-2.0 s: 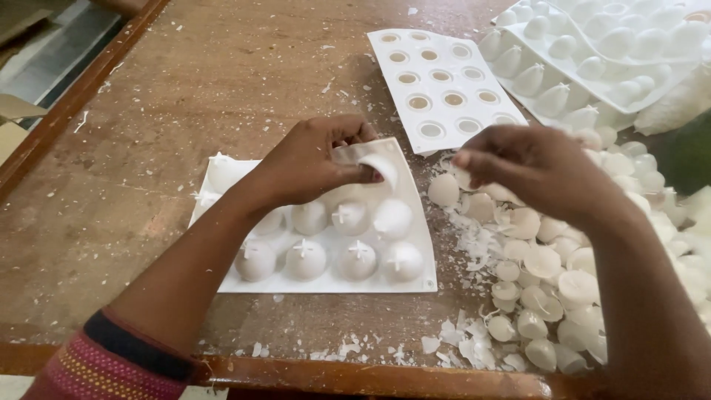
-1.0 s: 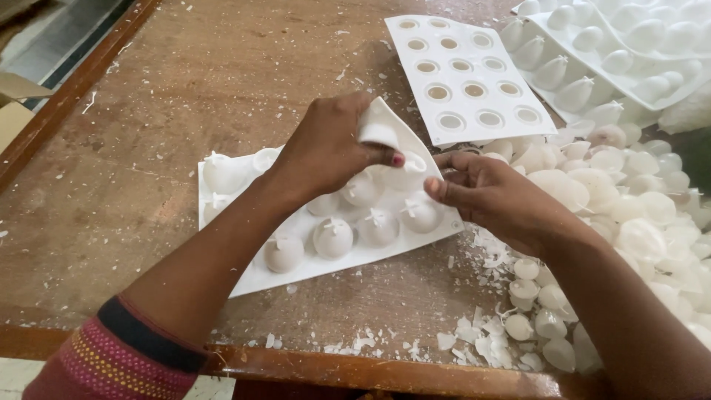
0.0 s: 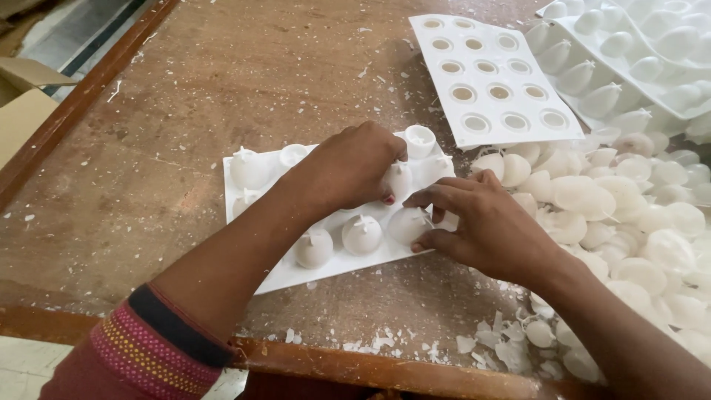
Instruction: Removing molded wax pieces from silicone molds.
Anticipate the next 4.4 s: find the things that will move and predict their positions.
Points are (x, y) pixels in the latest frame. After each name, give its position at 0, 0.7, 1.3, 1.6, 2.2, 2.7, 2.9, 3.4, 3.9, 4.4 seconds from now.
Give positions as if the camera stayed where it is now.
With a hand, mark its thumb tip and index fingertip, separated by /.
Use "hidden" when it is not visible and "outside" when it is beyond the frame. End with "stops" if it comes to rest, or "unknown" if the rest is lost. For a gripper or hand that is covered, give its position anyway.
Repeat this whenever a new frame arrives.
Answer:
white silicone mold with egg-shaped cavities: (347, 208) (348, 201) (348, 188) stops
left hand: (386, 202)/(399, 164) (398, 186)/(401, 150) (404, 151)/(390, 133) (388, 194)/(380, 174) (359, 233)/(362, 203) (321, 243)/(320, 223) (324, 251)/(311, 204) (300, 268)/(269, 220) (264, 212)/(246, 184) (313, 203)/(310, 177)
right hand: (419, 247)/(409, 206) (417, 237)/(419, 197) (454, 159)/(468, 151) (453, 214)/(475, 179) (446, 223)/(472, 185) (450, 225)/(476, 189) (449, 225)/(470, 181) stops

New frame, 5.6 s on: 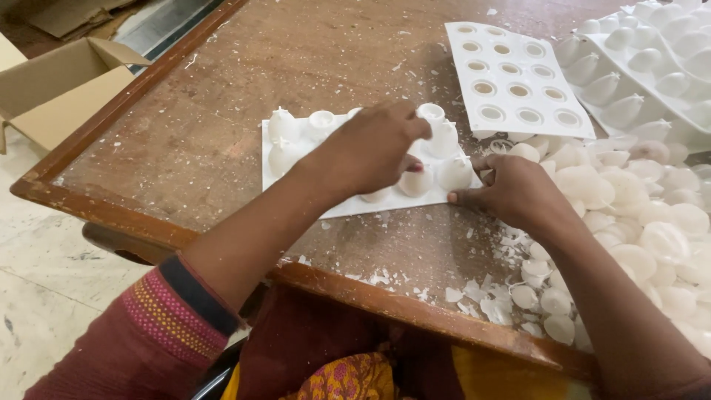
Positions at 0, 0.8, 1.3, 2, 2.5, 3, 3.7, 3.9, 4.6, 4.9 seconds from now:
white silicone mold with egg-shaped cavities: (367, 156) (363, 155) (367, 157) (379, 163) (396, 178) (406, 175) (410, 182) (413, 183) (426, 187) (425, 185)
left hand: (418, 172)/(422, 141) (428, 132)/(446, 120) (428, 184)/(454, 134) (443, 89)/(443, 90) (446, 108)/(459, 111) (461, 133)/(463, 123) (451, 134)/(436, 111) (448, 117)/(446, 104) (467, 133)/(467, 110) (460, 138)/(455, 115)
right hand: (450, 203)/(470, 179) (447, 169)/(454, 154) (464, 165)/(461, 144) (437, 163)/(432, 161) (488, 160)/(478, 172) (481, 142)/(462, 146) (454, 160)/(465, 165) (452, 154)/(468, 166) (473, 147)/(492, 160) (471, 144)/(482, 158)

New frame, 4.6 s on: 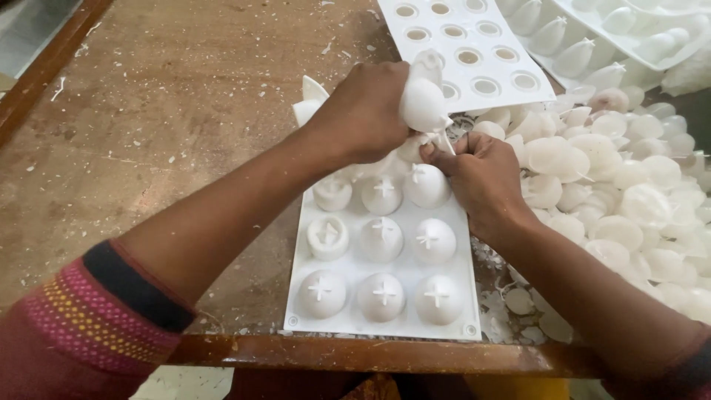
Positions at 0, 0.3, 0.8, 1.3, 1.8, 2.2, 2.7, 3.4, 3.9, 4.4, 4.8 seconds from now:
white silicone mold with egg-shaped cavities: (381, 200) (380, 198) (376, 195) (369, 206) (344, 211) (352, 207) (360, 205) (370, 206) (378, 203) stops
egg-shaped white wax piece: hidden hidden hidden hidden (382, 160) (392, 157) (464, 114) hidden hidden hidden hidden
left hand: (415, 131)/(410, 103) (408, 137)/(398, 110) (398, 120)/(408, 89) (358, 128)/(353, 123) (275, 119)/(272, 111) (297, 104)/(289, 107) (320, 124)/(327, 116) (353, 135)/(337, 126) (375, 155)/(352, 136) (345, 179)/(344, 144) (365, 161)/(366, 135)
right hand: (424, 144)/(448, 157) (422, 143)/(437, 157) (422, 142)/(437, 155) (447, 119)/(449, 112) (404, 180)/(391, 137) (400, 147)/(388, 139) (469, 105)/(460, 87) (520, 53)/(510, 71) (412, 156)/(408, 150) (410, 144)/(399, 131) (389, 180)/(389, 155)

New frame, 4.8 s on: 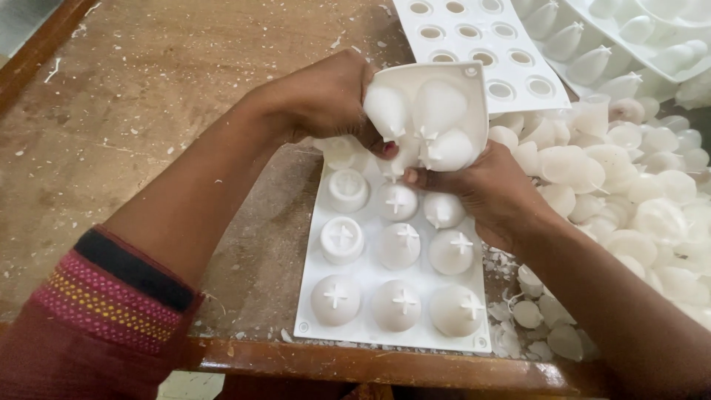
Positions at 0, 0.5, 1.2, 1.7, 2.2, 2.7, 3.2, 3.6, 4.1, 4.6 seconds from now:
white silicone mold with egg-shaped cavities: (398, 207) (411, 202) (419, 197) (415, 191) (373, 207) (375, 199) (387, 198) (390, 189) (402, 185) (425, 180)
left hand: (385, 159)/(387, 131) (397, 131)/(399, 116) (429, 170)/(409, 139) (420, 132)/(422, 90) (305, 114)/(320, 115) (324, 100)/(332, 108) (337, 110)/(346, 103) (354, 109)/(374, 51) (382, 100)/(348, 41) (365, 174)/(369, 147)
right hand: (410, 179)/(409, 153) (426, 162)/(433, 147) (440, 146)/(445, 132) (440, 154)/(441, 130) (471, 118)/(470, 109) (395, 89)/(398, 53) (398, 123)/(380, 70) (573, 78)/(584, 42) (429, 144)/(458, 79) (472, 110)/(492, 62)

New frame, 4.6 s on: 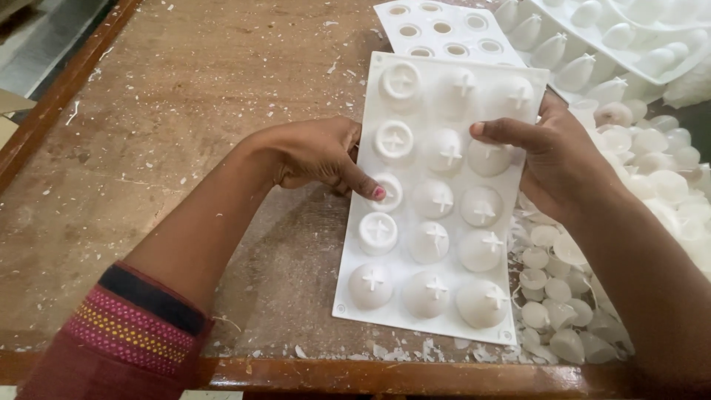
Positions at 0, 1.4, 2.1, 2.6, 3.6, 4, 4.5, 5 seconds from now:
white silicone mold with egg-shaped cavities: (434, 200) (427, 202) (406, 199) (409, 199) (427, 191) (431, 192) (430, 186) (428, 184)
left hand: (377, 198)/(377, 170) (408, 128)/(383, 57) (372, 72)/(362, 70) (363, 62)/(357, 57) (427, 200)/(425, 155) (436, 201)/(430, 166) (434, 182)/(423, 158) (427, 162)/(411, 150)
right hand: (477, 132)/(491, 84) (464, 143)/(469, 109) (450, 221)/(437, 125) (432, 199)/(422, 176) (449, 189)/(436, 159) (446, 184)/(442, 143) (447, 171)/(455, 140) (433, 192)/(453, 155)

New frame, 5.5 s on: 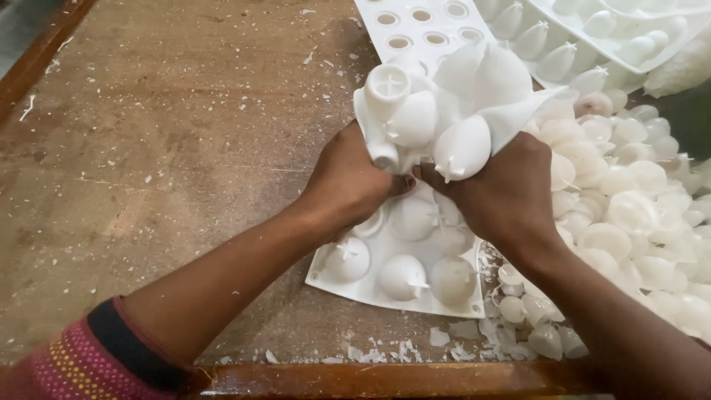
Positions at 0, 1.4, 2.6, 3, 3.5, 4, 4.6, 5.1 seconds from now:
white silicone mold with egg-shaped cavities: (417, 178) (302, 116) (330, 138) (313, 169) (338, 177) (329, 179) (325, 180) (323, 187)
left hand: (413, 185)/(403, 150) (277, 84)/(296, 71) (298, 48)/(313, 75) (304, 148)/(302, 120) (307, 165)/(310, 139) (300, 123)/(249, 68) (316, 123)/(313, 95) (284, 242)/(304, 181)
right hand: (420, 173)/(445, 144) (380, 196)/(361, 148) (474, 104)/(388, 140) (389, 165)/(378, 170) (390, 173)/(380, 163) (396, 176)/(385, 167) (419, 167)/(433, 160) (377, 250)/(367, 198)

